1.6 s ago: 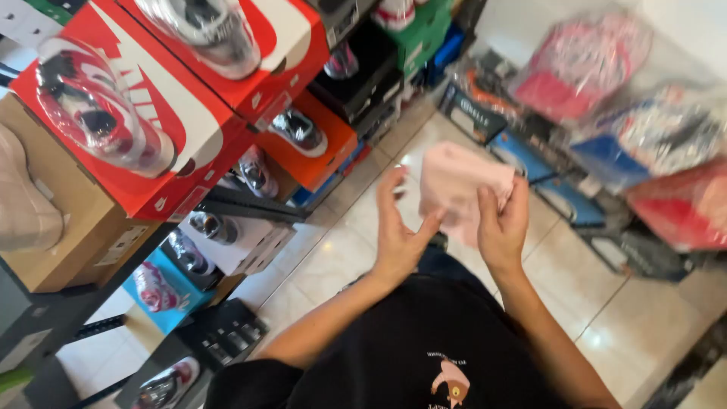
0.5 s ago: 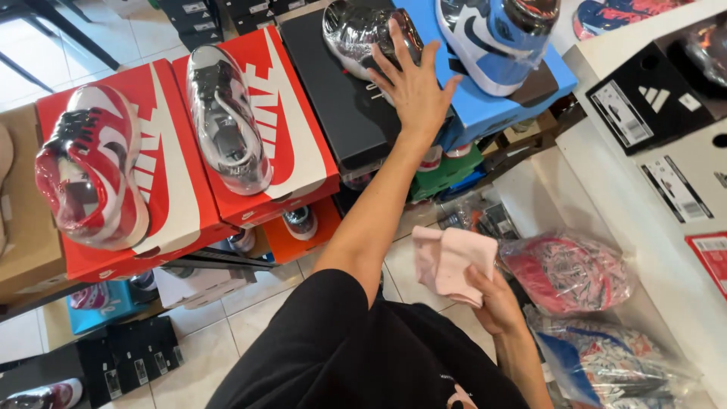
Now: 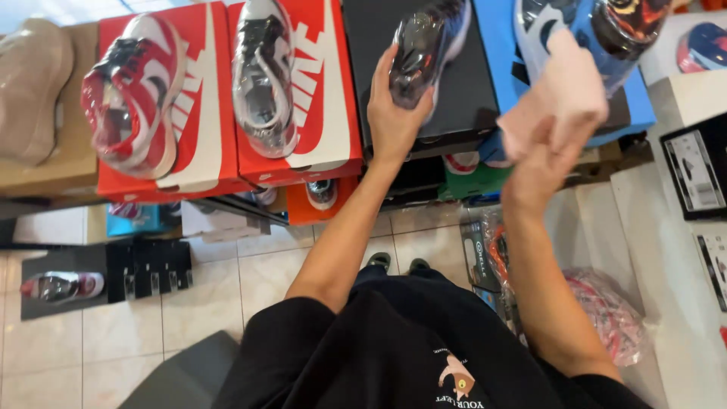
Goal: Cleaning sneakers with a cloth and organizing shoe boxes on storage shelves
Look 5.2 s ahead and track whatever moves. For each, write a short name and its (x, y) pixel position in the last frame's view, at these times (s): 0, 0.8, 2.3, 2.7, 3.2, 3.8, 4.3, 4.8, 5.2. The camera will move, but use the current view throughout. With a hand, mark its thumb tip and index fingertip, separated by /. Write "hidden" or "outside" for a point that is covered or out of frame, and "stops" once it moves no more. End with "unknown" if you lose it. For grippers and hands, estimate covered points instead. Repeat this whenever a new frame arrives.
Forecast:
pink cloth: (557, 97) (434, 234) (469, 185) (386, 55) (380, 123) (362, 96) (526, 113) (438, 223) (435, 220)
black sneaker with white sole: (428, 48) (404, 266) (397, 257) (364, 240) (341, 233) (349, 234) (376, 145) (399, 260) (381, 231)
left hand: (429, 95)/(395, 50) (381, 283)/(366, 247) (375, 301)/(357, 247) (336, 300)/(305, 250) (299, 297)/(279, 251) (300, 295)/(289, 245) (367, 220)/(306, 166) (390, 284)/(389, 233) (387, 249)/(366, 221)
right hand: (544, 133)/(595, 115) (433, 236)/(431, 241) (476, 212)/(483, 174) (392, 92)/(381, 51) (402, 156)/(371, 130) (370, 129)/(352, 101) (519, 137)/(535, 123) (433, 214)/(439, 225) (444, 249)/(432, 225)

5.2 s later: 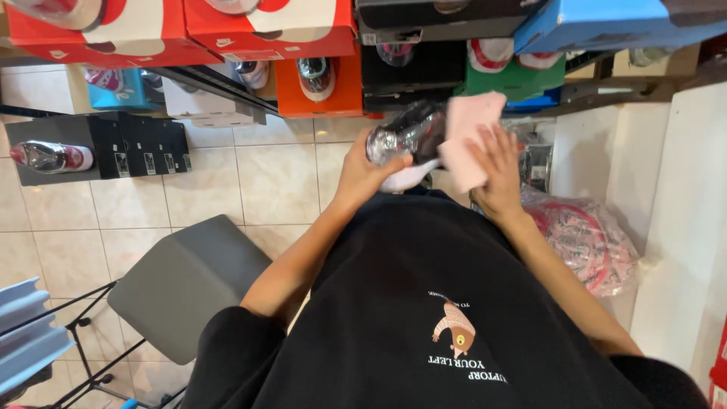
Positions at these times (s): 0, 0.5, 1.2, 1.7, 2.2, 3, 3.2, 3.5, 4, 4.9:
pink cloth: (469, 136) (537, 122) (530, 145) (546, 186) (588, 136) (384, 241) (471, 216) (568, 93) outside outside
black sneaker with white sole: (409, 142) outside outside outside stops
blue, black and white high-top sneaker: outside outside outside outside (514, 42) (401, 115) (392, 182) (405, 179) (437, 160) (473, 116)
left hand: (411, 165)/(389, 131) (440, 45)/outside outside outside (406, 87)/(410, 70) (323, 176)/(344, 172) (362, 212)/(335, 181) (385, 224)/(347, 181) (403, 216)/(367, 179) (449, 167)/(398, 109)
right hand: (473, 171)/(464, 142) (556, 134)/(548, 131) (561, 154)/(540, 144) (569, 197)/(560, 179) (633, 147)/(588, 127) (417, 258)/(397, 225) (462, 248)/(488, 200) (570, 138)/(590, 124) outside outside

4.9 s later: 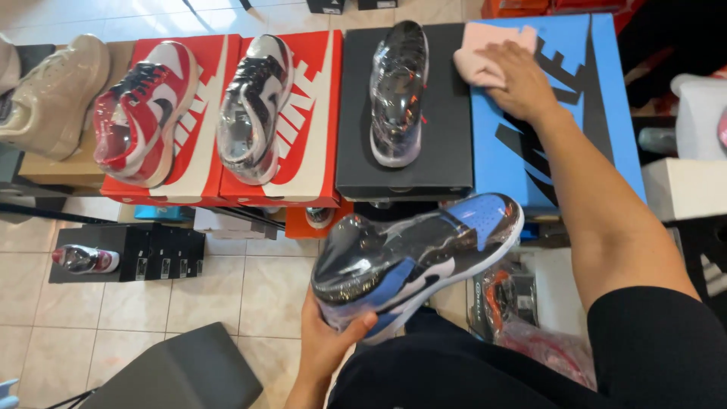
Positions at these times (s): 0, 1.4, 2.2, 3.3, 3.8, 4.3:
pink cloth: (491, 52) (532, 283) (514, 288) (233, 327) (242, 329) (224, 336)
blue, black and white high-top sneaker: (411, 267) (571, 114) (562, 116) hidden hidden hidden
black and white low-top sneaker: (256, 109) (256, 109) (256, 109) (268, 263) (219, 387) (275, 283)
left hand: (372, 320)/(342, 268) (582, 163)/(537, 118) (580, 165)/(528, 116) (252, 357)/(222, 322) outside/(223, 370) (225, 321)/(237, 312)
right hand: (496, 86)/(485, 52) (542, 298)/(537, 292) (529, 295)/(520, 290) (256, 355)/(246, 322) (247, 346)/(252, 329) (236, 362)/(235, 319)

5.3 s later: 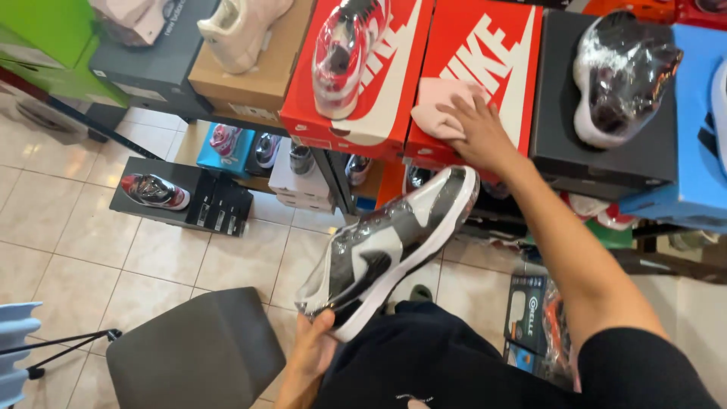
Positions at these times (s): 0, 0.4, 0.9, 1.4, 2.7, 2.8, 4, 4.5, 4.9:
pink cloth: (446, 107) (498, 12) (503, 225) (497, 257) (366, 201) (371, 217) (316, 235) (310, 225) (309, 239)
black and white low-top sneaker: (386, 252) (402, 260) (511, 55) (509, 23) (437, 112) stops
red and white sneaker: (346, 55) (346, 55) (346, 55) (346, 55) (285, 244) (283, 258) (298, 247) (278, 244) (251, 278)
left hand: (330, 318)/(335, 285) (354, 335)/(343, 296) (496, 123)/(440, 90) (502, 90)/(461, 48) (266, 277)/(245, 227) (256, 299)/(241, 245) (248, 261)/(278, 273) (223, 263)/(244, 269) (252, 311)/(227, 264)
right hand: (459, 138)/(444, 106) (481, 41)/(490, 15) (523, 247)/(513, 226) (517, 279)/(508, 264) (366, 227)/(364, 206) (373, 231)/(376, 229) (316, 266)/(323, 232) (305, 257)/(308, 217) (313, 250)/(318, 231)

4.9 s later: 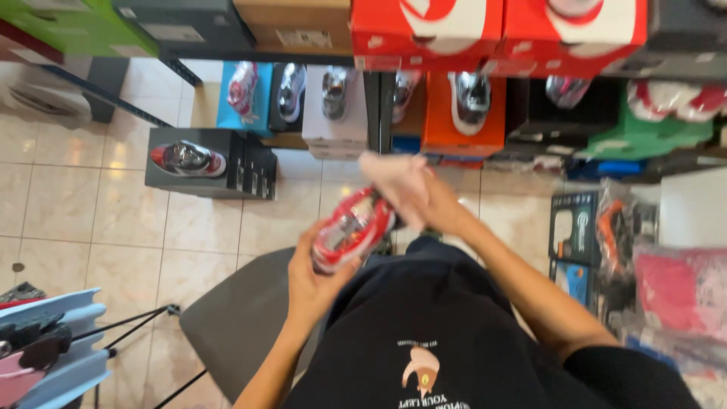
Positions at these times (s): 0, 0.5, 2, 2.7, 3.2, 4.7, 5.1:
pink cloth: (396, 184) (557, 122) (438, 198) (370, 131) (391, 181) (419, 81) outside
red and white sneaker: (354, 229) (402, 32) outside stops
cream sneaker: outside outside outside (319, 167) (365, 222) (338, 166) (281, 142)
left hand: (364, 260)/(327, 219) (401, 121)/(339, 79) outside (312, 195)/(283, 168) (348, 254)/(339, 221) (302, 210)/(277, 193) (225, 191)/(205, 166)
right hand: (406, 194)/(402, 176) (566, 139)/(550, 136) (463, 190)/(449, 190) (368, 157)/(368, 123) (391, 190)/(394, 193) (413, 107)/(430, 80) (328, 11)/outside

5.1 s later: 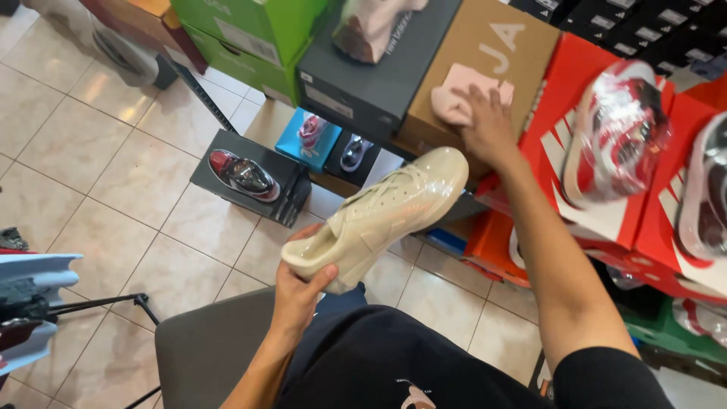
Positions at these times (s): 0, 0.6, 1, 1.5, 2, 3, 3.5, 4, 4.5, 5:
pink cloth: (468, 95) (492, 169) (461, 282) (465, 290) (463, 286) (418, 256) (429, 286) (368, 268) (407, 199) (470, 248)
cream sneaker: (377, 218) (471, 74) (515, 41) (523, 45) (505, 71) stops
pale pink sneaker: (375, 25) (375, 25) (375, 25) (375, 25) outside (376, 303) (410, 250) (392, 208) (347, 235) (457, 25)
left hand: (337, 270)/(320, 228) (433, 152)/(410, 101) (523, 104)/(506, 65) (519, 107)/(501, 56) (413, 10)/outside (364, 336)/(364, 290) (371, 271)/(360, 262) (337, 242)/(353, 252) (348, 272)/(318, 230) (452, 94)/(414, 50)
right hand: (473, 131)/(456, 90) (489, 192)/(489, 162) (466, 308)/(463, 271) (467, 312)/(462, 279) (473, 307)/(468, 301) (431, 278)/(428, 269) (440, 263)/(416, 269) (376, 310)/(367, 267) (412, 238)/(410, 206) (469, 271)/(473, 254)

